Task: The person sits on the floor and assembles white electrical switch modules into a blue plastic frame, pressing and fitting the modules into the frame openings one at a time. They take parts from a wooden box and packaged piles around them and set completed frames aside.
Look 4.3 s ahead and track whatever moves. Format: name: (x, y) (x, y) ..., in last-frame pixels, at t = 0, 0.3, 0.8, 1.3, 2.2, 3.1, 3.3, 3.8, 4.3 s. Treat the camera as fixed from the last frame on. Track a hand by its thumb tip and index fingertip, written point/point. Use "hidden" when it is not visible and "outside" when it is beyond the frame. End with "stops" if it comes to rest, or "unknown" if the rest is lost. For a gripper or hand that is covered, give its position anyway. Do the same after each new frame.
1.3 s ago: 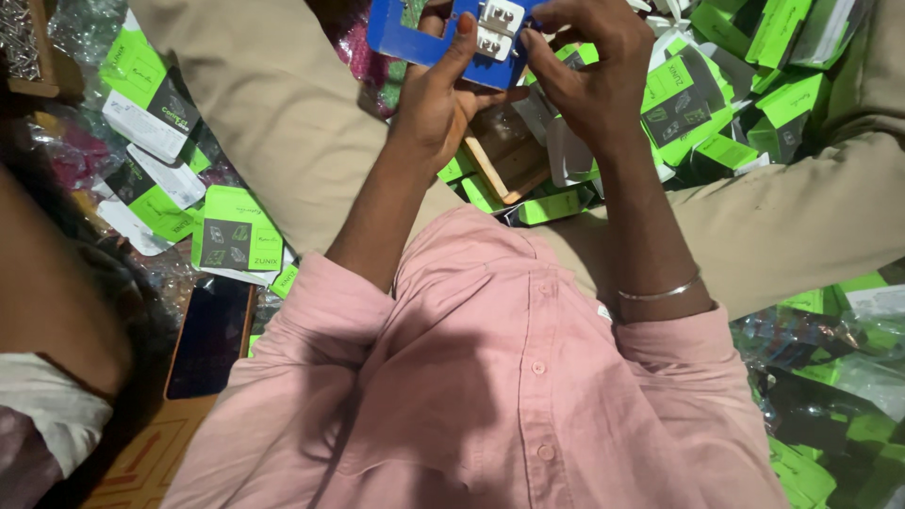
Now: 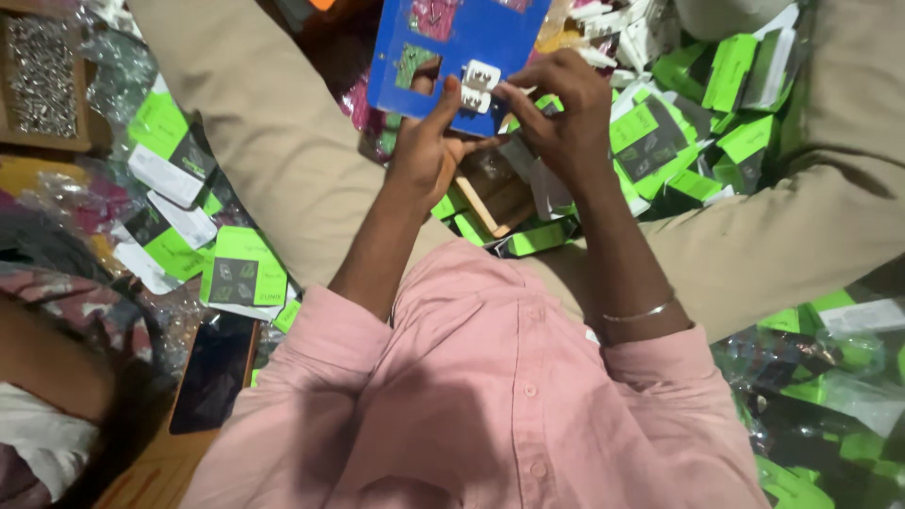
blue plastic frame with white switches: (458, 51) (461, 38) (457, 44) (457, 46) (469, 47) (482, 25) (500, 40) (579, 73) (551, 59)
left hand: (449, 82)/(456, 58) (448, 79)/(456, 60) (446, 79)/(458, 62) (448, 79)/(457, 60) (456, 82)/(458, 59) (465, 87)/(464, 67) (484, 100)/(484, 85) (550, 134)/(541, 108) (527, 124)/(534, 129)
right hand: (499, 90)/(512, 78) (504, 94)/(507, 76) (504, 92)/(515, 79) (510, 78)/(524, 88) (507, 90)/(522, 90) (508, 90)/(525, 93) (517, 111)/(537, 103) (564, 137)/(575, 131) (551, 130)/(562, 123)

